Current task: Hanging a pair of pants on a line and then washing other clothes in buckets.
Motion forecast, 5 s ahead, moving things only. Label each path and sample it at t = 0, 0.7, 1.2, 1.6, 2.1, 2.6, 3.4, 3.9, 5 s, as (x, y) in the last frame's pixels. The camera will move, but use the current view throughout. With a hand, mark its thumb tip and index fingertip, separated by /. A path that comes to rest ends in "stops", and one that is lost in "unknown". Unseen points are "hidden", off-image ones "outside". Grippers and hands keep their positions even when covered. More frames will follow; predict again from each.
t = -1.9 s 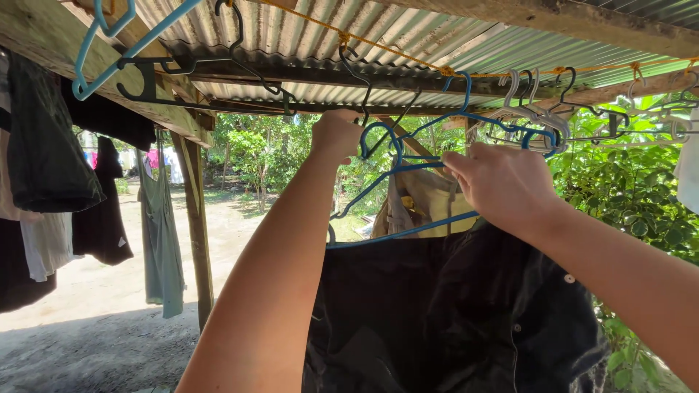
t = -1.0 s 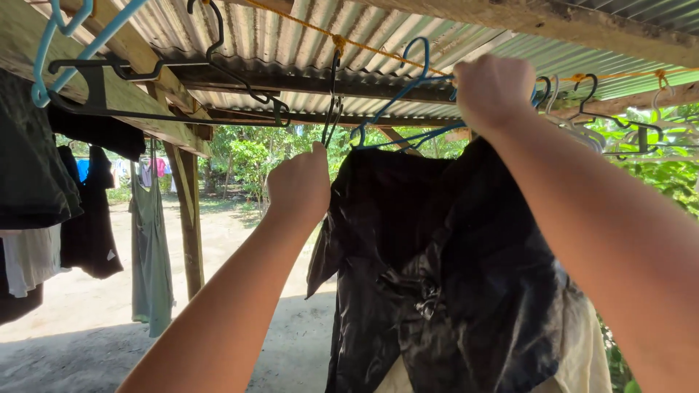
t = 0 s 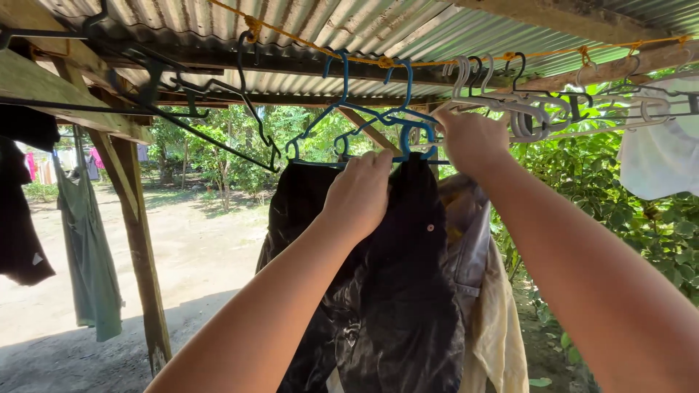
black pants: (366, 289) (347, 294) (372, 293) (380, 298) (405, 302) (402, 300) (383, 310) (368, 311) (374, 288)
blue plastic hanger: (355, 136) (333, 139) (359, 161) stops
blue plastic hanger: (404, 129) (434, 124) (463, 129) stops
beige pants: (486, 300) (483, 281) (509, 288) stops
left hand: (378, 187)/(385, 155) (353, 194)/(362, 158) (372, 212)/(364, 180) (311, 308)/(307, 287) outside/(382, 390) (350, 380)/(352, 372) outside outside (326, 361)/(316, 338)
right hand: (442, 133)/(439, 119) (467, 115)/(465, 114) (451, 195)/(434, 174) (438, 273)/(425, 273) (456, 364)/(442, 359) (456, 390)/(456, 388) outside outside/(413, 392) (338, 385)/(326, 368)

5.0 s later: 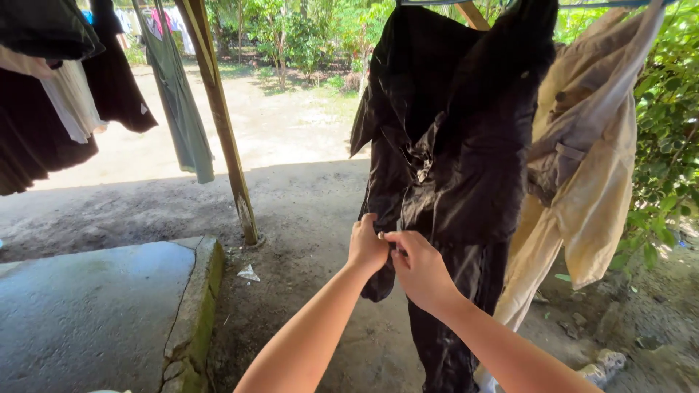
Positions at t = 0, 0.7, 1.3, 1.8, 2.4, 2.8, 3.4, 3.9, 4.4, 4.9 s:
black pants: (448, 175) (447, 188) (468, 179) (470, 190) (463, 183) (467, 184) (478, 180) (473, 185) (465, 199) (460, 189)
left hand: (381, 235)/(373, 214) (334, 144)/(317, 143) (312, 166)/(332, 157) (339, 186)/(355, 191) (342, 222)/(339, 222) (326, 243)/(318, 250) (328, 253)/(320, 245) (329, 256)/(320, 257) (341, 246)/(332, 236) (330, 252)/(329, 240)
right hand: (398, 254)/(388, 238) (364, 117)/(426, 69) (424, 69)/(427, 61) (405, 103)/(428, 81) (453, 70)/(464, 51) (459, 74)/(471, 55) (397, 174)/(385, 160) (396, 231)/(400, 228) (475, 155)/(513, 113) (429, 183)/(414, 156)

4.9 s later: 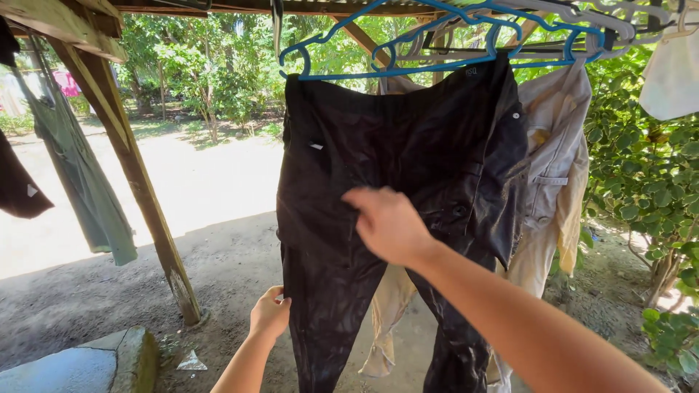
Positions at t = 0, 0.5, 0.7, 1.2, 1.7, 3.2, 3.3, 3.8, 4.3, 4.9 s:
black pants: (399, 213) (401, 214) (403, 207) (400, 209) (375, 203) (352, 223) (357, 225) (377, 232) (392, 240) (383, 234)
left hand: (288, 300)/(285, 288) (281, 299)/(275, 284) (281, 298)/(279, 285) (290, 298)/(281, 299) (281, 310)/(275, 314) (241, 342)/(242, 343) (243, 344)/(246, 346) (297, 376)/(298, 378) (305, 390)/outside outside
right hand: (365, 217)/(347, 196) (434, 170)/(450, 131) (431, 165)/(447, 127) (365, 293)/(368, 281) (329, 334)/(340, 321) (336, 327)/(338, 325) (341, 336)/(339, 336) (341, 390)/(341, 376) outside/(369, 381) outside

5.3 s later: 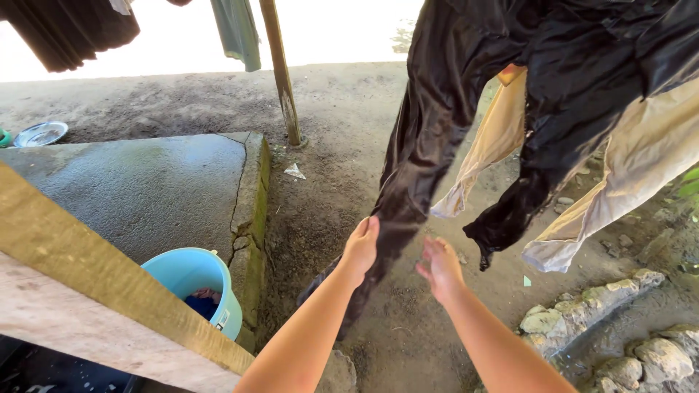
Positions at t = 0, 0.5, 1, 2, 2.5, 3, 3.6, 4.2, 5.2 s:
black pants: (524, 71) (519, 58) (543, 57) (533, 66) (544, 61) (552, 72) (541, 75) (541, 67) (549, 77)
left hand: (373, 217)/(377, 220) (390, 166)/(399, 172) (357, 246)/(358, 241) (383, 191)/(373, 193) (417, 190)/(412, 196) (402, 183)/(405, 177) (376, 208)/(381, 195) (355, 234)/(345, 223) (379, 278)/(369, 270)
right hand: (426, 237)/(429, 238) (413, 242)/(405, 249) (421, 199)/(413, 197) (406, 201)/(432, 202) (428, 182)/(437, 185) (442, 188)/(449, 189) (459, 232)/(457, 216) (441, 246)/(429, 233) (470, 278)/(477, 258)

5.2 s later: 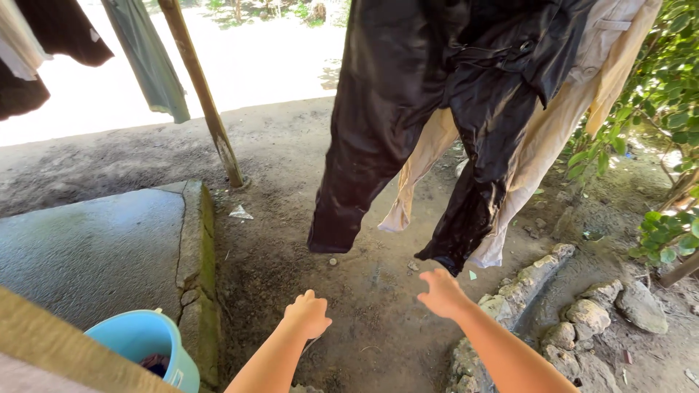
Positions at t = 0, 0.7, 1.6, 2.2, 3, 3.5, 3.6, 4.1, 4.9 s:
black pants: (442, 98) (429, 97) (435, 142) (446, 164) (502, 195) (535, 203) (535, 206) (531, 205) (452, 184)
left hand: (328, 323)/(318, 315) (387, 265)/(378, 248) (410, 272)/(389, 244) (410, 296)/(397, 269) (449, 332)/(442, 322) (530, 370)/(513, 349) (532, 355)/(523, 342) (592, 257)/(552, 235) (450, 237)/(432, 222)
right hand: (419, 298)/(422, 275) (452, 199)/(483, 176) (452, 235)/(450, 228) (480, 252)/(469, 248) (533, 323)/(537, 315) (562, 341)/(566, 325) (560, 353)/(564, 338) (583, 389)/outside (543, 334)/(555, 336)

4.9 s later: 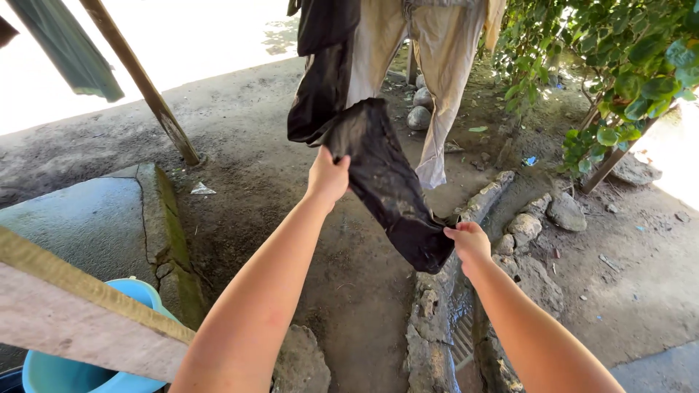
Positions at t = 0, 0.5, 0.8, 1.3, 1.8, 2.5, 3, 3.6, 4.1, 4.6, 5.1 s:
black pants: (349, 115) (338, 119) (373, 107) (379, 101) (353, 99) (364, 95) (357, 92) (346, 98) (361, 89) (340, 97) (355, 111)
left hand: (349, 156)/(338, 148) (312, 186)/(296, 192) (399, 235)/(387, 214) (359, 187)/(361, 184) (333, 188)/(335, 182) (330, 219)/(333, 212) (341, 210)/(332, 194) (298, 216)/(292, 202) (302, 232)/(301, 232) (306, 258)/(302, 247) (310, 263)/(306, 253)
right hand: (445, 229)/(455, 229) (444, 191)/(450, 187) (403, 203)/(411, 173) (388, 188)/(407, 177) (395, 223)/(389, 203) (361, 216)/(359, 201) (372, 196)/(372, 189) (359, 230)/(367, 222) (378, 227)/(372, 205) (384, 229)/(376, 217) (367, 256)/(375, 248)

